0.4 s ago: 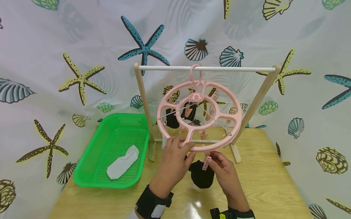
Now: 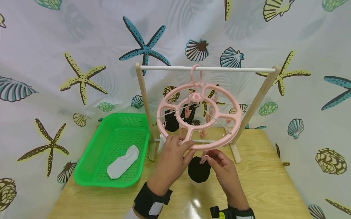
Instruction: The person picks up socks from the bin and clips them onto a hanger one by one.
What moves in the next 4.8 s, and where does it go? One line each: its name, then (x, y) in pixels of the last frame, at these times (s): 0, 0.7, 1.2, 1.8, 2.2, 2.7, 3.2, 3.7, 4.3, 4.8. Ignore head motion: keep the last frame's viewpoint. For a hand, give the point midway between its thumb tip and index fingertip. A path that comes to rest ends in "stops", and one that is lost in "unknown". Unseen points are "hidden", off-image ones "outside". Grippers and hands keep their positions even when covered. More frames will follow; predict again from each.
left hand: (195, 145) (191, 143) (186, 143) (180, 142) (177, 143) (174, 142) (173, 141) (172, 140) (166, 139) (140, 135)
right hand: (207, 151) (222, 154) (225, 152) (216, 138) (211, 143) (210, 150) (211, 153) (210, 156) (208, 155) (208, 153)

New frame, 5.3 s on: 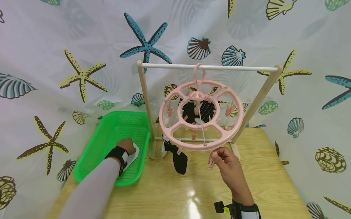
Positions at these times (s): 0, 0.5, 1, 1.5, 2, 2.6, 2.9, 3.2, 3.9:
white sock: (133, 156) (138, 156) (138, 152) (144, 144) (161, 160) (194, 174) (203, 174) stops
left hand: (136, 145) (139, 149) (144, 140) (149, 130) (167, 146) (194, 163) (201, 163) (203, 162) (202, 159)
right hand: (212, 153) (211, 153) (210, 153) (211, 152) (210, 153) (209, 152) (208, 152) (208, 152) (204, 152)

